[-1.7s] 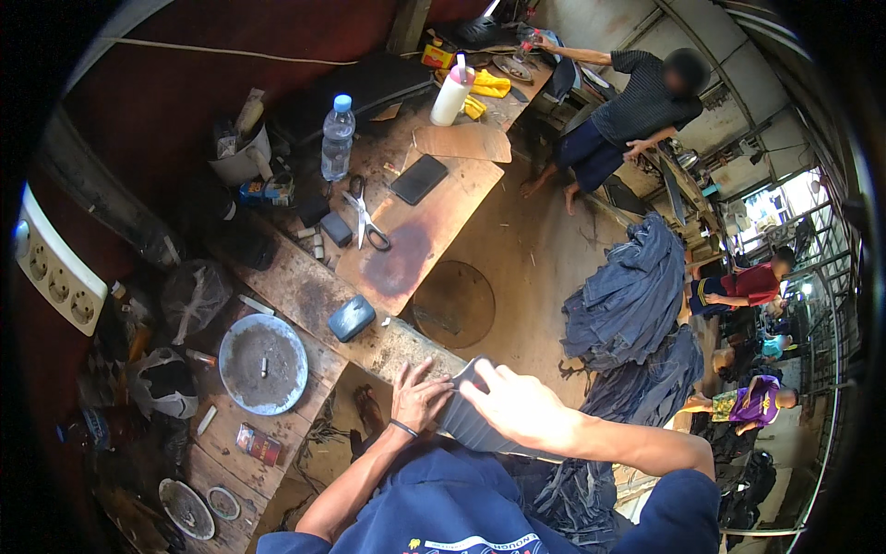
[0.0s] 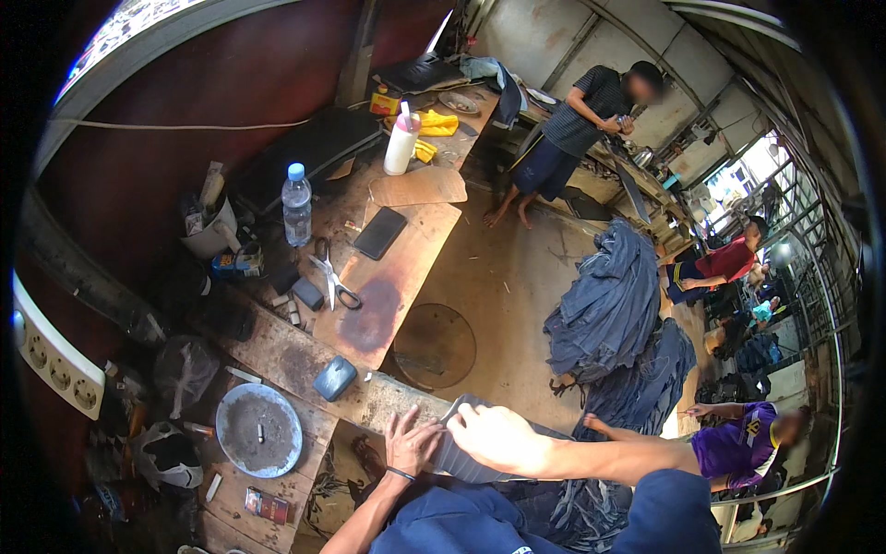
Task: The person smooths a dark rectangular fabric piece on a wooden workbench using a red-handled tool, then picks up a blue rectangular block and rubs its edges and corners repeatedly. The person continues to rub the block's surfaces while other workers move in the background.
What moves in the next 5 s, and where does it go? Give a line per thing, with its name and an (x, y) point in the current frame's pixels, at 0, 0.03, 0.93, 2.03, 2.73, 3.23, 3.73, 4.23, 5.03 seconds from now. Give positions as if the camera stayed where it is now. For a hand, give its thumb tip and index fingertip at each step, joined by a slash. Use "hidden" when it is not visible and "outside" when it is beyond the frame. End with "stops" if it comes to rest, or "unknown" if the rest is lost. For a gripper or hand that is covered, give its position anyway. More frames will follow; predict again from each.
red-handled screwdriver: (450, 425) (449, 426) (455, 426) (465, 429) (460, 432) (464, 428) (467, 428) (471, 430) (462, 426)
left hand: (437, 436)/(439, 426) (437, 438)/(438, 427) (441, 433)/(442, 423) (435, 441)/(422, 447) (440, 437)/(438, 432) stops
right hand: (457, 434)/(465, 418) (455, 437)/(465, 420) (465, 432)/(465, 419) (469, 431)/(483, 422) (468, 447)/(468, 430) (465, 435)/(474, 430) (469, 423)/(475, 418) (471, 427)/(474, 422) (466, 432)/(478, 427)

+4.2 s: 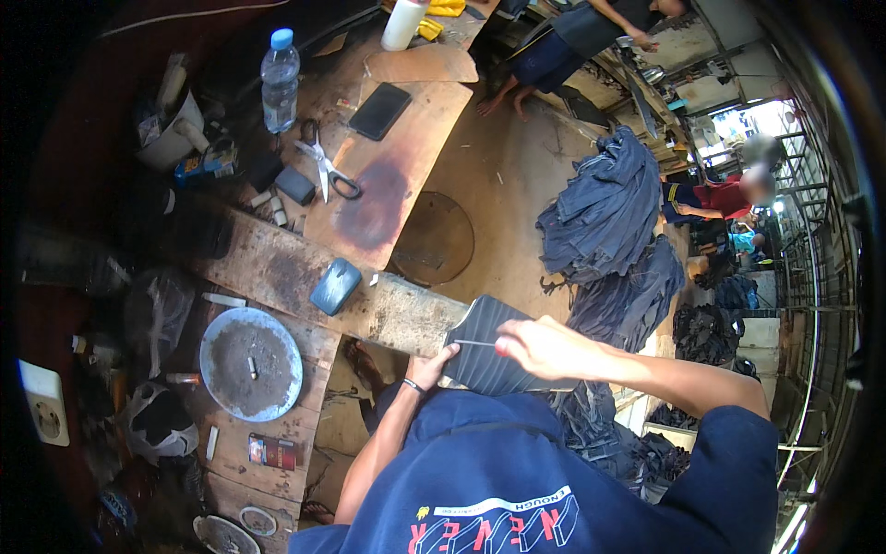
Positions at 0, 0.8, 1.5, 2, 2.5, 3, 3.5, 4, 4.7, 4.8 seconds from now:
red-handled screwdriver: (498, 346) (489, 343) (539, 333) (609, 314) (643, 308) (599, 284) (669, 237) (703, 212) (698, 206) (693, 192)
left hand: (455, 346)/(451, 335) (450, 345)/(447, 338) (471, 329)/(460, 312) (477, 306)/(455, 292) (462, 300)/(447, 290) (456, 296)/(439, 289) (440, 297)/(425, 295) (444, 286)/(413, 298) (445, 337)/(421, 359) (444, 349)/(422, 370)
right hand: (500, 344)/(499, 336) (494, 350)/(507, 342) (545, 345)/(532, 341) (605, 321)/(598, 316) (642, 312)/(632, 302) (598, 301)/(585, 297) (601, 293)/(592, 293) (703, 213)/(699, 213) stops

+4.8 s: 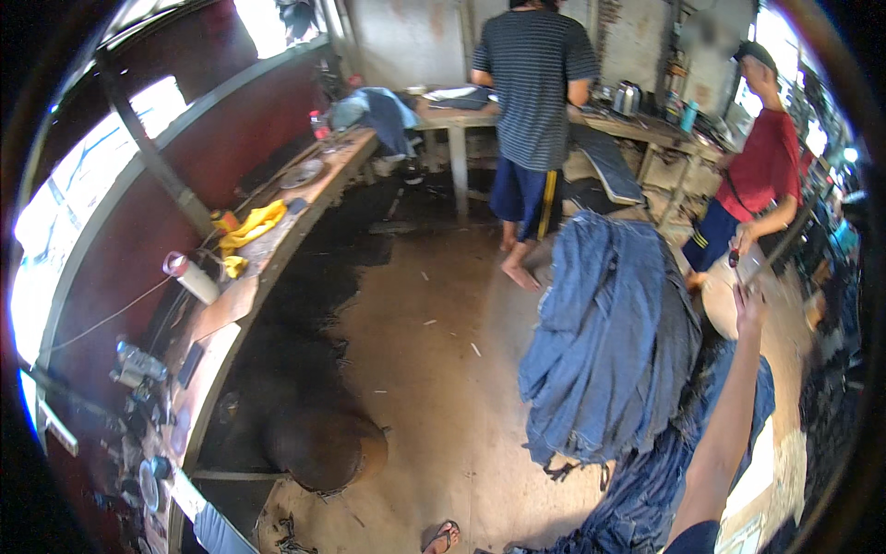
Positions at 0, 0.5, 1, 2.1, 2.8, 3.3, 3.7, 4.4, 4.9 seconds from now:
blue rectangular block: (158, 468) (158, 468) (158, 468) (158, 468) (158, 468) (141, 449) (107, 446) (108, 464) (96, 482)
dark grey rectangular pad: hidden hidden hidden hidden hidden (154, 452) (119, 450) (118, 464) (103, 482)
left hand: (230, 530)/(241, 541) outside outside outside (242, 542)/(247, 541) (162, 511)/(176, 507) (118, 453)/(121, 431) (112, 465)/(120, 448) (101, 502)/(102, 466)
right hand: (758, 276)/(750, 280) (405, 549)/(408, 547) (556, 417)/(559, 415) (245, 524)/(254, 510) (200, 495)/(190, 465) (147, 433)/(151, 430) (112, 448)/(119, 430) (127, 480)/(114, 448) (114, 499)/(95, 470)

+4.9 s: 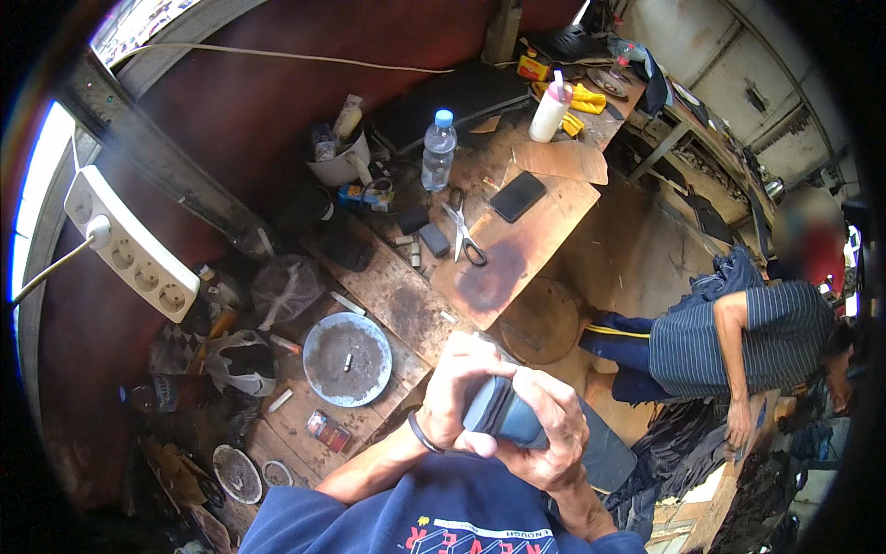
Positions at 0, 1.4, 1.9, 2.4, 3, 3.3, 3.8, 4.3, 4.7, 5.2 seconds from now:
blue rectangular block: (515, 415) (511, 406) (519, 425) (520, 402) (522, 402) (512, 404) (505, 403) (544, 371) (541, 350) (495, 347)
dark grey rectangular pad: (486, 404) (487, 391) (492, 406) (498, 380) (487, 376) (472, 377) (452, 384) (380, 336) (330, 366) (244, 359)
left hand: (496, 465)/(505, 361) (484, 413)/(508, 352) (494, 446)/(518, 373) (474, 421)/(523, 356) (497, 415)/(501, 351) (487, 414)/(478, 353) (476, 405)/(447, 360) (342, 312)/(375, 303) (302, 340)/(320, 335) (245, 351)/(235, 340)
right hand: (482, 434)/(518, 381) (485, 424)/(515, 362) (472, 458)/(516, 387) (480, 423)/(518, 367) (477, 427)/(524, 371) (470, 424)/(516, 372) (466, 414)/(521, 378) (516, 395)/(603, 365) (537, 354)/(583, 326) (495, 359)/(528, 319)

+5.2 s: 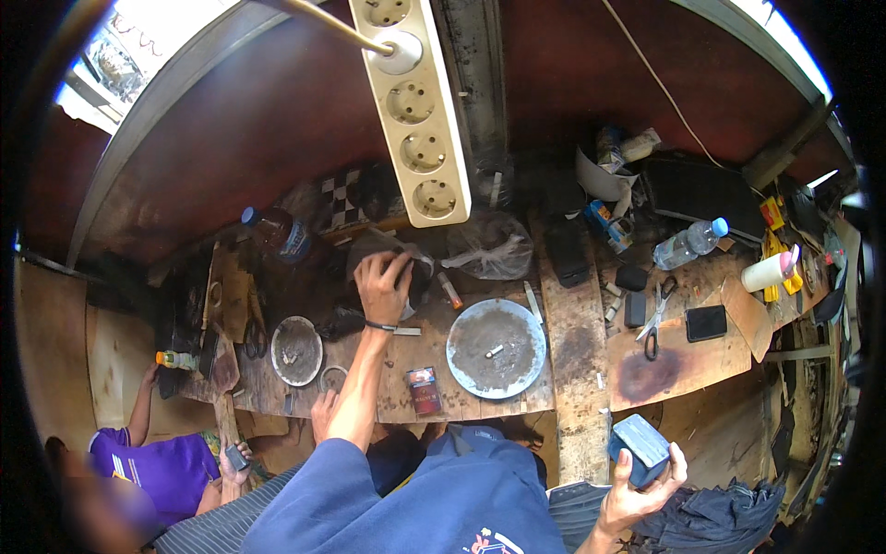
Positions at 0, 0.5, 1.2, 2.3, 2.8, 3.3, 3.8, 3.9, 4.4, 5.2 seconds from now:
blue rectangular block: (638, 449) (634, 444) (645, 469) (644, 463) (639, 464) (644, 441) (644, 441) (639, 437) (632, 431) (653, 443)
left hand: (408, 267)/(407, 252) (409, 275)/(404, 265) (601, 492)/(639, 426) (607, 476)/(646, 436) (622, 490)/(658, 438) (633, 462)/(665, 419) (636, 468)/(658, 412) (629, 465)/(653, 408) (628, 459)/(643, 404) (643, 465)/(670, 419)
right hand: (627, 455)/(671, 445) (619, 450)/(667, 440) (633, 496)/(696, 455) (655, 491)/(671, 483) (652, 491)/(666, 489) (659, 505)/(673, 507) (673, 498)/(676, 488) (672, 495)/(674, 485) (661, 481)/(661, 476) (669, 474)/(687, 461)

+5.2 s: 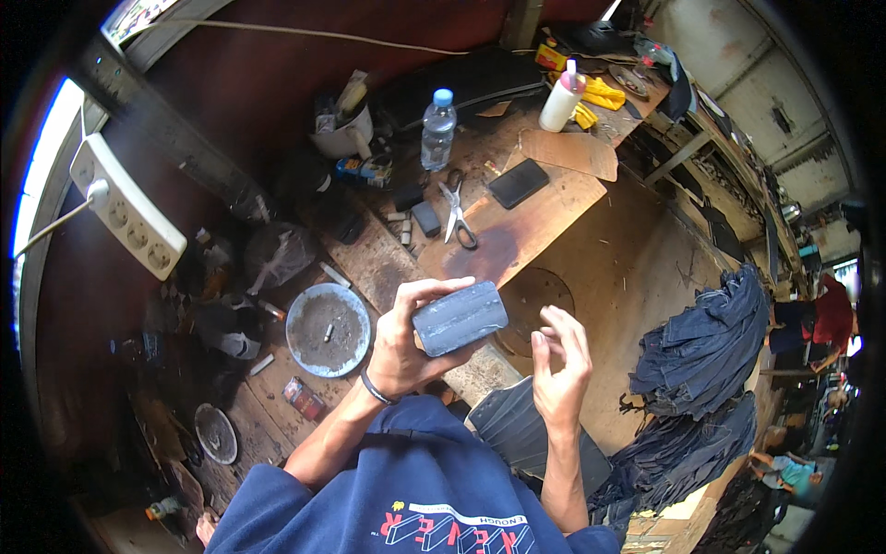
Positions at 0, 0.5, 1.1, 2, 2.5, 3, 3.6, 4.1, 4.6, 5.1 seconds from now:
blue rectangular block: (460, 317) (556, 331) (606, 350) (635, 378) (634, 378) (638, 372) (638, 375) (640, 376) (648, 374) (653, 372)
left hand: (480, 344)/(449, 285) (564, 365)/(558, 296) (607, 374)/(615, 315) (631, 404)/(649, 351) (629, 402)/(646, 351) (633, 394)/(650, 345) (624, 392)/(652, 352) (626, 388)/(654, 354) (635, 382)/(662, 355) (645, 382)/(666, 350)
right hand: (536, 334)/(546, 310) (584, 359)/(605, 342) (627, 377)/(647, 364) (645, 413)/(668, 396) (643, 406)/(668, 394) (648, 398)/(670, 388) (654, 401)/(671, 393) (654, 398)/(668, 394) (656, 389)/(670, 389) (650, 396)/(664, 398)

